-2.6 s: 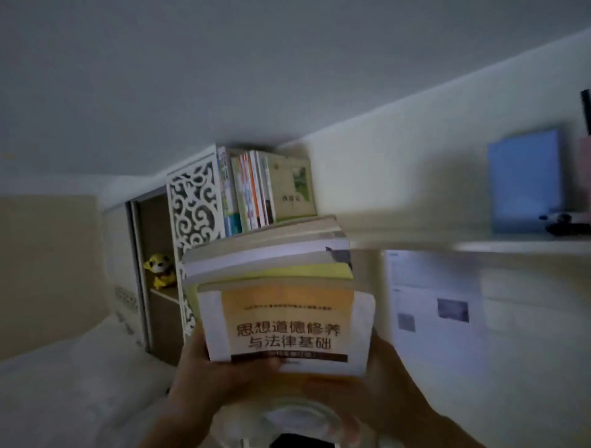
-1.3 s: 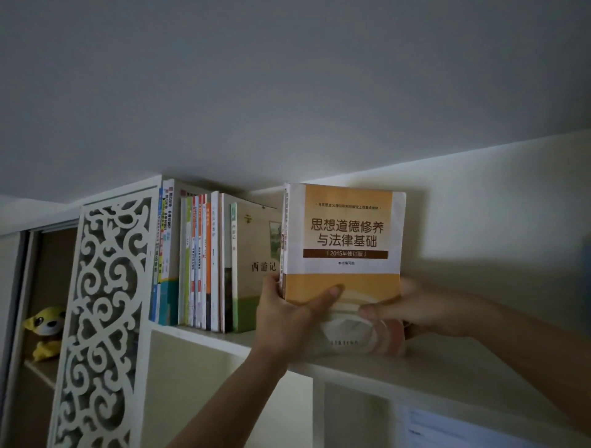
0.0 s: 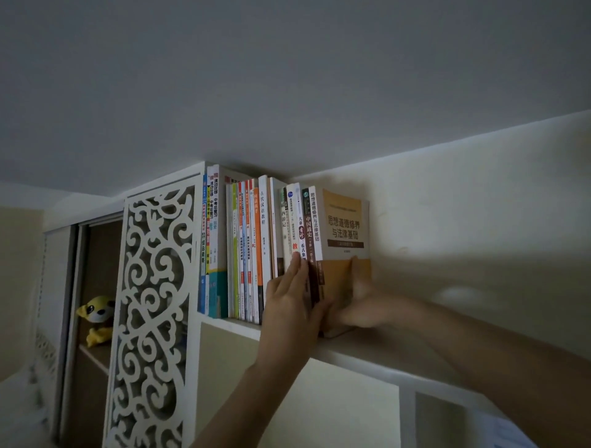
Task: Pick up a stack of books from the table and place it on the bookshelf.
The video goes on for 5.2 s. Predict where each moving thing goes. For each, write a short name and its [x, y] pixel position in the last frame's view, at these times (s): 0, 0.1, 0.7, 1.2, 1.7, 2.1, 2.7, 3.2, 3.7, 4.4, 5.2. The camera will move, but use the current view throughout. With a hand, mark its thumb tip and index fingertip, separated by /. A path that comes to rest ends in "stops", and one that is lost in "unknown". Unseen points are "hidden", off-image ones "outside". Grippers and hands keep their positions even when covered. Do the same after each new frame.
stack of books with orange and white cover: [332, 259] [333, 258] [341, 326] hidden hidden hidden hidden hidden hidden hidden hidden
right hand: [326, 317]/[343, 266] [321, 328]/[330, 279] outside unknown

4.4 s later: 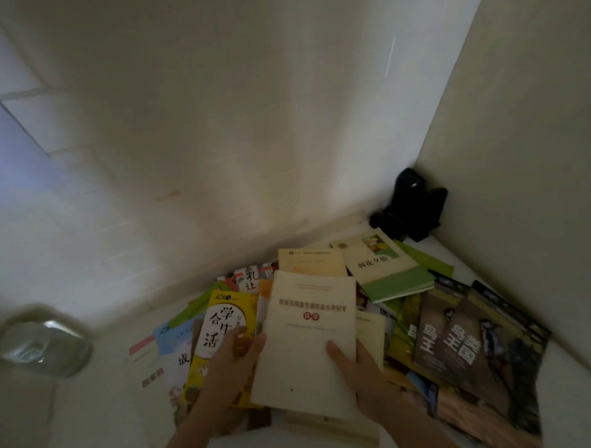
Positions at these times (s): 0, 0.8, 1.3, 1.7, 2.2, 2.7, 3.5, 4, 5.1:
stack of books with white cover and red title: [307, 342] [337, 377] [359, 383] [389, 342] [509, 364] [498, 351] [474, 337] [314, 292] [292, 278]
left hand: [265, 337]/[252, 330] [325, 393]/[300, 370] [316, 359]/[305, 340] [380, 346]/[358, 318] [507, 359]/[489, 333] [493, 352]/[465, 325] [459, 339]/[421, 289] [297, 312]/[273, 275] [282, 294]/[256, 269]
right hand: [325, 340]/[328, 334] [370, 360]/[368, 365] [382, 371]/[377, 365] [416, 335]/[411, 334] [539, 364]/[526, 370] [527, 349]/[522, 355] [501, 332]/[507, 326] [333, 307]/[347, 273] [305, 290]/[316, 260]

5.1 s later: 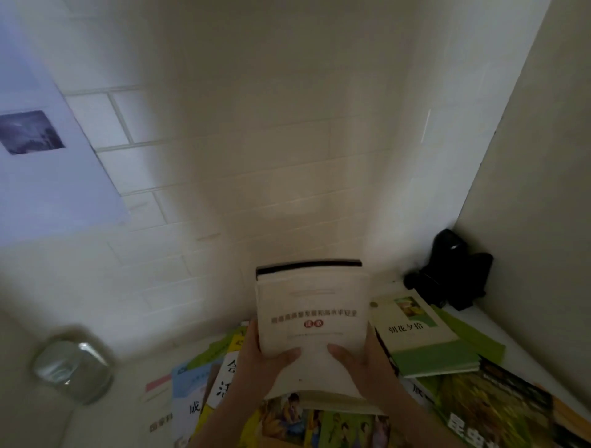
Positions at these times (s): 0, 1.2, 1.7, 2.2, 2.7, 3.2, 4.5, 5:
stack of books with insect cover: [494, 411] hidden hidden hidden hidden hidden [533, 446] outside

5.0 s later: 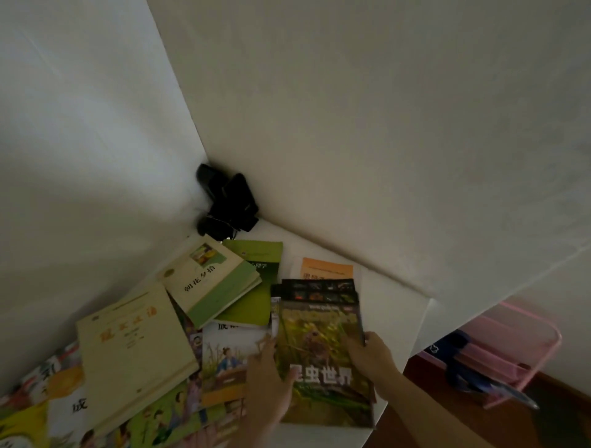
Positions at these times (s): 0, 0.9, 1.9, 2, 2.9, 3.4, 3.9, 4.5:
stack of books with insect cover: [321, 360] [312, 297] [333, 334] [335, 337] [195, 341] [118, 392] [116, 393] outside
cream and green book: [207, 280] [207, 280] [207, 280] [207, 280] [207, 280] [205, 278] [157, 295] [110, 385]
left hand: [304, 355]/[276, 334] [292, 306]/[282, 283] [309, 326]/[296, 303] [307, 336]/[292, 305] [175, 343]/[156, 338] [87, 392]/[64, 395] [75, 390]/[66, 402] [96, 393]/[73, 397]
right hand: [336, 330]/[350, 342] [334, 301]/[345, 277] [340, 329]/[360, 328] [341, 335]/[351, 332] [208, 329]/[220, 300] [213, 301]/[222, 304] [159, 334]/[177, 327] [207, 360]/[216, 355]

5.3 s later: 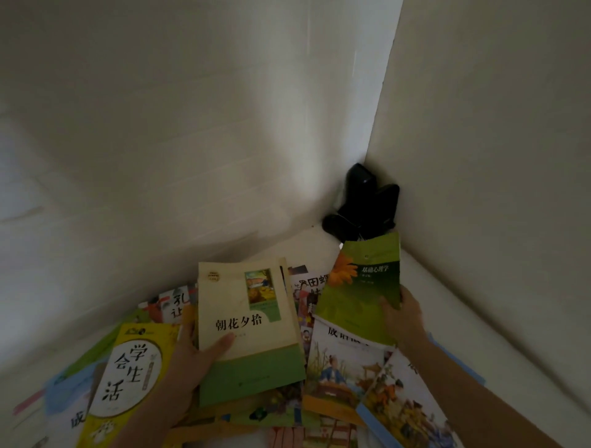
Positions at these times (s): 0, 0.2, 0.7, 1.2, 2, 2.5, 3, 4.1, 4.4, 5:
stack of books with insect cover: [249, 405] [249, 406] hidden hidden [244, 235] hidden hidden hidden hidden hidden
cream and green book: [249, 331] [248, 331] [192, 303] [237, 209] [243, 243] hidden hidden hidden hidden hidden
green book with orange flower: [362, 288] [359, 280] [250, 323] [256, 284] [252, 301] outside hidden hidden hidden hidden
left hand: [235, 333]/[208, 309] [236, 336]/[209, 312] [241, 338]/[209, 310] [232, 316]/[204, 270] [234, 315]/[206, 281] outside unknown
right hand: [381, 297]/[385, 286] [381, 288]/[383, 272] [263, 332]/[280, 298] [261, 303]/[286, 259] [262, 307]/[274, 272] outside unknown

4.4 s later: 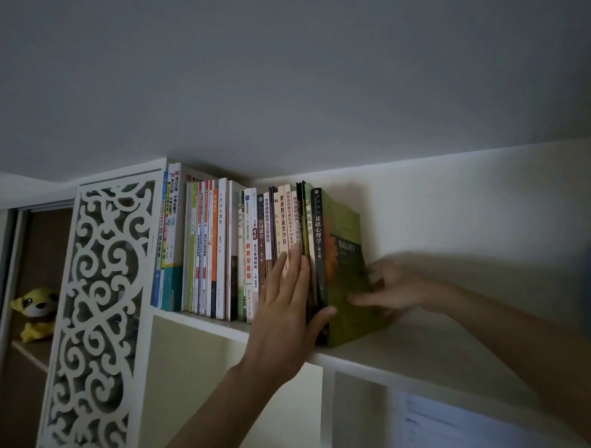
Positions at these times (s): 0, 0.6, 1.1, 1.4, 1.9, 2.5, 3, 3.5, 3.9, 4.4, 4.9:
green book with orange flower: [344, 268] [336, 261] [334, 260] [333, 260] hidden hidden hidden hidden hidden hidden hidden
left hand: [337, 303]/[305, 250] [318, 330]/[308, 256] [323, 316]/[325, 252] [314, 324]/[321, 262] outside unknown
right hand: [351, 300]/[354, 282] [323, 334]/[338, 243] [313, 341]/[332, 242] [312, 335]/[322, 246] outside unknown

